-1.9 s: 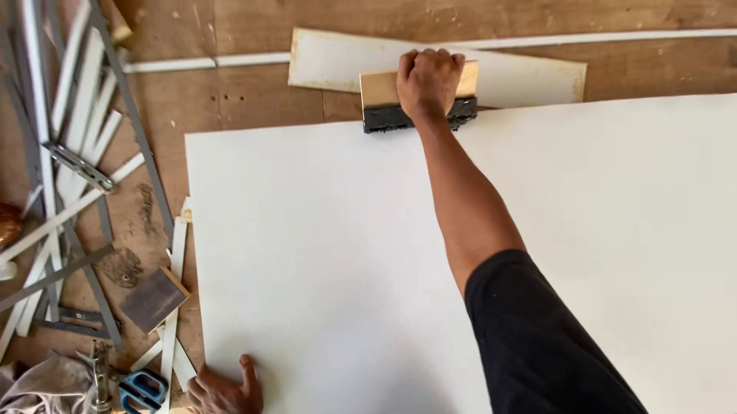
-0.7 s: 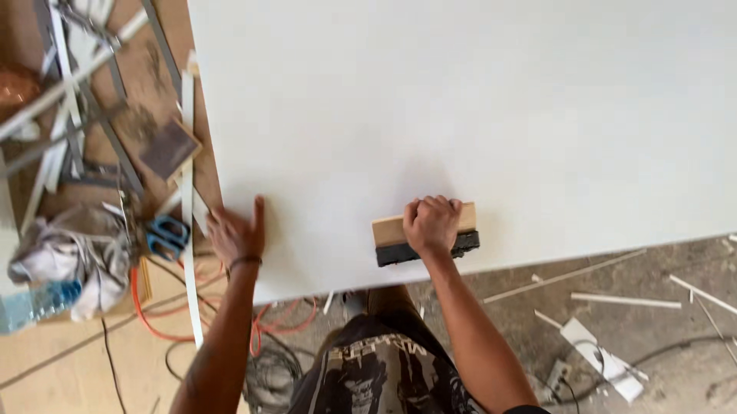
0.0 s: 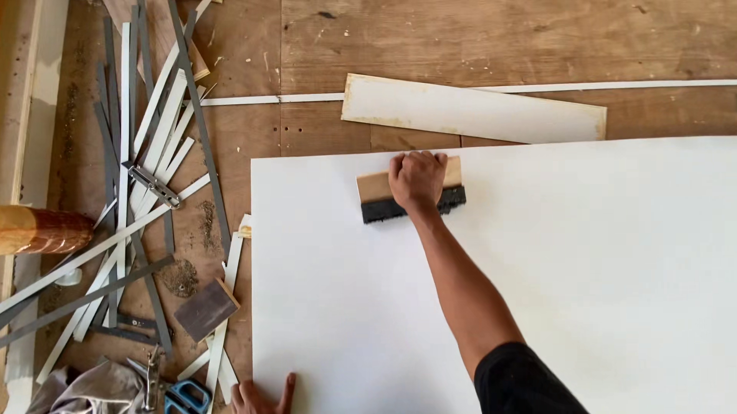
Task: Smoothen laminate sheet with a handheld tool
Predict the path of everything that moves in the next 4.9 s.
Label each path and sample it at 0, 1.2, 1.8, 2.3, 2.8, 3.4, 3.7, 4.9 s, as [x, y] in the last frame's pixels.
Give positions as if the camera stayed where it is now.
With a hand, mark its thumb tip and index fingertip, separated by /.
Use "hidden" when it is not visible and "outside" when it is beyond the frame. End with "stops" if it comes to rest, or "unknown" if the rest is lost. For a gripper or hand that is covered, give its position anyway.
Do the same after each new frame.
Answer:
wooden squeegee block with black padded edge: [411, 190] outside [401, 333] [380, 147] [376, 152] outside outside [341, 120]
left hand: [292, 374]/[255, 390] [295, 354]/[259, 360] [297, 368]/[260, 373] [299, 384]/[260, 388] [296, 372]/[261, 376] [293, 373]/[257, 375] [296, 374]/[259, 373] [296, 394]/[263, 388]
right hand: [402, 156]/[405, 180] outside [396, 296]/[393, 316] [373, 112]/[376, 138] [365, 117]/[370, 141] outside [386, 412]/outside [331, 87]/[336, 114]

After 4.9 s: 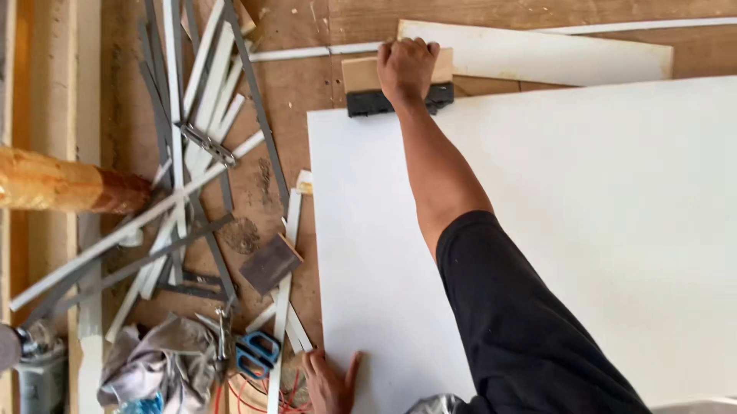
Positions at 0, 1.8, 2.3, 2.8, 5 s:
wooden squeegee block with black padded edge: [398, 83] [361, 91] [399, 202] [444, 385] [498, 343]
right hand: [391, 47]/[393, 77] [351, 52]/[355, 80] [389, 167]/[396, 183] [418, 360]/[425, 372] [503, 307]/[498, 311]

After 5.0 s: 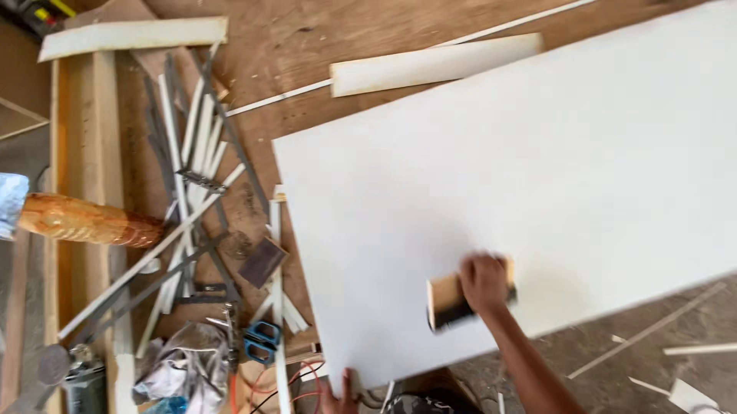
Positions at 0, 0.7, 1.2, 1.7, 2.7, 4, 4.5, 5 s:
wooden squeegee block with black padded edge: [471, 294] outside [714, 391] outside outside outside [723, 255] [612, 294]
left hand: [348, 371]/[344, 373] outside [663, 347]/[654, 344] [714, 282]/[677, 280] outside outside [720, 300]/[722, 296] [608, 339]/[619, 332]
right hand: [466, 261]/[465, 268] [560, 392]/[563, 411] outside outside outside outside [696, 246]/[708, 242] [583, 285]/[595, 283]

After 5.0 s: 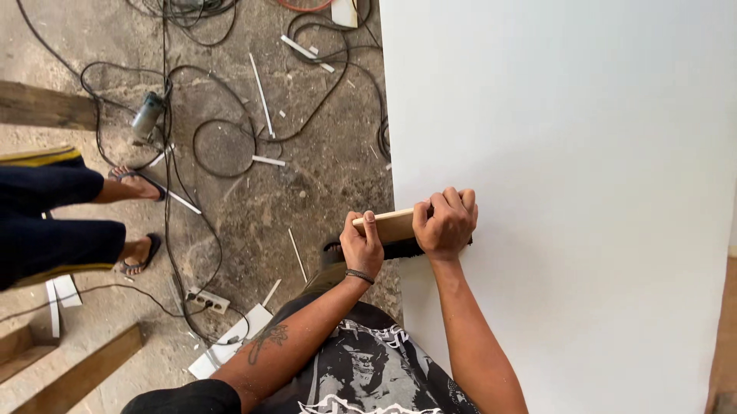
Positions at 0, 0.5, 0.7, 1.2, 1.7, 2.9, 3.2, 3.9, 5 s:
wooden squeegee block with black padded edge: [411, 231] [412, 105] [411, 47] outside outside outside outside [477, 363] outside
left hand: [365, 212]/[366, 231] [367, 88]/[365, 112] [362, 28]/[360, 57] outside outside [451, 390]/[444, 385] outside [432, 344]/[427, 340] outside
right hand: [429, 202]/[430, 215] [433, 72]/[434, 86] [432, 13]/[433, 27] outside outside [515, 402]/outside outside [509, 340]/[507, 356] outside

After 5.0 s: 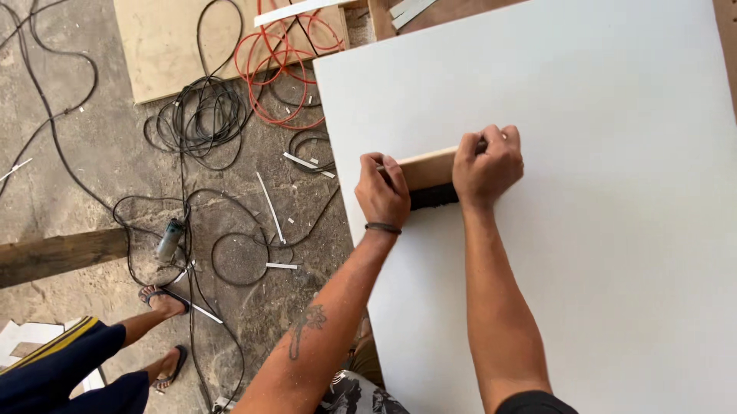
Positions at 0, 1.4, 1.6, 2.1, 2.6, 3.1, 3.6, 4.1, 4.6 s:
wooden squeegee block with black padded edge: [440, 176] [535, 327] outside outside outside outside [606, 358] [570, 250] [511, 61]
left hand: [386, 158]/[385, 161] [513, 268]/[505, 269] outside outside outside outside/[582, 409] [589, 351]/[581, 338] [552, 247]/[542, 229] [492, 63]/[479, 44]
right hand: [479, 138]/[477, 153] [598, 334]/[586, 342] outside outside outside [655, 383]/[650, 406] [667, 324]/[657, 336] [629, 209]/[629, 225] [565, 8]/[562, 24]

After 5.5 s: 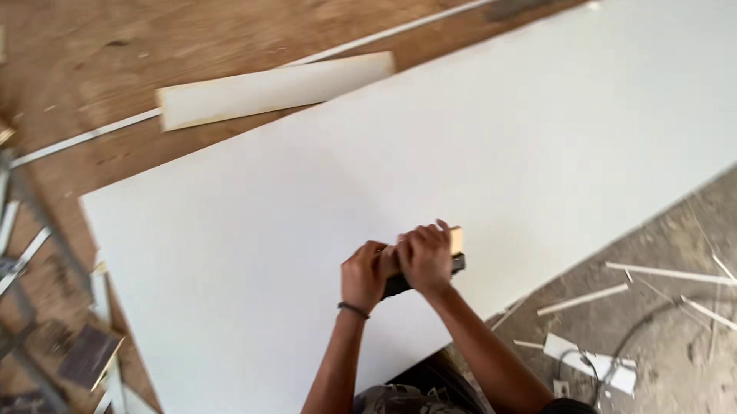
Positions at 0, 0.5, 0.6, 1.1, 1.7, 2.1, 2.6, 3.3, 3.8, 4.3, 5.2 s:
wooden squeegee block with black padded edge: [419, 260] [512, 201] [500, 192] [478, 114] [461, 68] [443, 56] [354, 87] [155, 178] [74, 242] [125, 375] outside
left hand: [394, 248]/[388, 253] [464, 208]/[454, 190] [477, 190]/[460, 175] [452, 115]/[435, 113] [436, 71]/[418, 70] [427, 79]/[406, 75] [350, 117]/[342, 127] [178, 213]/[148, 228] [121, 268]/[94, 291] [179, 381]/[179, 395] outside
right hand: [400, 236]/[406, 246] [495, 171]/[503, 188] [487, 166]/[491, 182] [471, 89]/[472, 101] [451, 39]/[454, 53] [423, 44]/[430, 56] [334, 85]/[342, 93] [131, 191]/[143, 190] [59, 268]/[72, 259] outside/[130, 393] outside

